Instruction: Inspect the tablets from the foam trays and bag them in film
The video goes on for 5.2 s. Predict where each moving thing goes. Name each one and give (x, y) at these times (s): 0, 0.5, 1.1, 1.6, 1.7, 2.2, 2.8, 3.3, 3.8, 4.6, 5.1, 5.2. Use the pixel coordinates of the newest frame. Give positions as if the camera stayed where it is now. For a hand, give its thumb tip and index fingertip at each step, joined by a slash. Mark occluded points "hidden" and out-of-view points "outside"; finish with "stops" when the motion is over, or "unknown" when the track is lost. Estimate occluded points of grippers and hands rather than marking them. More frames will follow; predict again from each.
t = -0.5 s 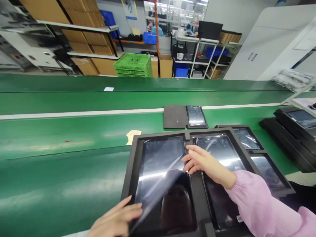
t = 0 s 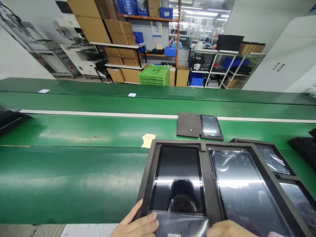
clear protective film with label: (175, 192) (177, 197) (178, 181) stops
clear protective film with label: (244, 191) (244, 191) (238, 198) (273, 225) (247, 211) (259, 211) (268, 195) (248, 200) (247, 201) (243, 199) (251, 202) (256, 204)

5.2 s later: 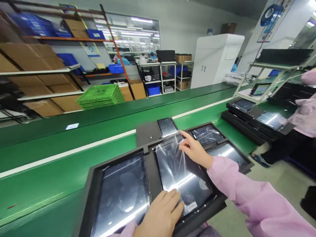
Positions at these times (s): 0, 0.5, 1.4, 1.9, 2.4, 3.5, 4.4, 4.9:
dark gray tablet: (183, 174) (183, 174) (183, 174) (183, 174) (183, 174) (128, 190) (119, 208) (120, 211)
clear protective film with label: (180, 172) (183, 171) (184, 175) (182, 173) (184, 176) (135, 182) (124, 204) (99, 211)
left hand: (183, 211)/(184, 203) (155, 171)/(150, 157) (158, 165)/(161, 158) (157, 163)/(161, 156) (159, 164)/(160, 155) (95, 209)/(105, 193) (72, 217)/(83, 207) (63, 234)/outside
right hand: (182, 147)/(180, 133) (189, 146)/(188, 130) (188, 153)/(185, 149) (187, 152)/(185, 148) (187, 155)/(184, 149) (142, 166)/(142, 168) (131, 156)/(131, 158) (113, 171)/(118, 154)

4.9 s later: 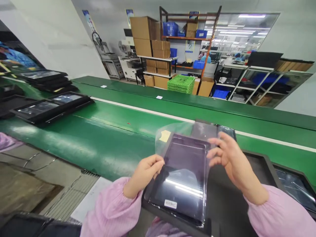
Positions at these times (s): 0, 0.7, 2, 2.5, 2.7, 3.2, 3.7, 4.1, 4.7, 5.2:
dark gray tablet: hidden hidden hidden hidden hidden hidden (185, 162) (239, 168) (234, 195) (220, 174)
dark gray tablet: (181, 178) (181, 178) (181, 178) (181, 178) (181, 178) (181, 178) (184, 165) (232, 174) (228, 201) (211, 168)
clear protective film with label: (182, 168) (182, 175) (181, 174) (181, 176) (182, 178) (182, 178) (184, 165) (190, 165) (200, 166) (210, 167)
left hand: (164, 163)/(163, 169) (160, 178)/(161, 175) (159, 179)/(160, 174) (159, 179)/(161, 169) (162, 176)/(170, 165) (185, 174)/(185, 157) (176, 146)/(169, 135) (211, 178)/(205, 155) (206, 208)/(209, 176) (193, 132)/(195, 135)
right hand: (217, 153)/(215, 140) (201, 197)/(204, 198) (201, 199)/(204, 200) (202, 201)/(200, 200) (203, 194)/(203, 179) (207, 165)/(210, 164) (202, 170)/(201, 158) (261, 195)/(245, 155) (266, 222)/(243, 172) (231, 181)/(222, 161)

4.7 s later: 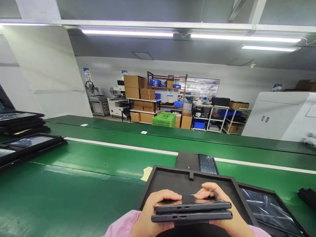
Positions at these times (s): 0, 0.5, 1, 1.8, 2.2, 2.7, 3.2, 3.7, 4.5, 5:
dark gray tablet: (193, 207) (188, 196) (184, 188) (179, 186) (181, 180) (182, 174) (181, 177) (184, 181) (183, 190) (181, 206)
dark gray tablet: (192, 217) (182, 192) (180, 187) (175, 185) (176, 180) (178, 175) (177, 177) (179, 181) (178, 189) (176, 205)
clear protective film with label: (175, 194) (182, 192) hidden hidden hidden hidden hidden hidden hidden hidden
left hand: (174, 227)/(178, 199) (167, 162)/(171, 165) (181, 160)/(182, 155) (178, 161)/(179, 156) (179, 162)/(179, 157) (178, 170)/(181, 158) (176, 176)/(182, 157) (177, 181)/(180, 158) (176, 183)/(181, 159) (178, 170)/(180, 156)
right hand: (213, 223)/(203, 188) (194, 198)/(188, 183) (183, 167)/(183, 172) (180, 161)/(179, 159) (180, 161)/(180, 159) (179, 166)/(181, 159) (181, 175)/(181, 160) (183, 177)/(178, 160) (180, 181)/(178, 159) (178, 168)/(177, 156)

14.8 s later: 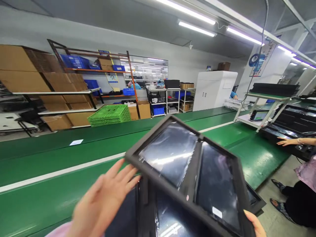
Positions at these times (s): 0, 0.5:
black foam tray: (194, 171) (219, 184)
dark gray tablet: (169, 151) (208, 161)
dark gray tablet: (217, 184) (231, 199)
clear protective film with label: (169, 151) (208, 161)
clear protective film with label: (217, 184) (231, 199)
left hand: (100, 177)/(123, 161) (93, 202)/(98, 198)

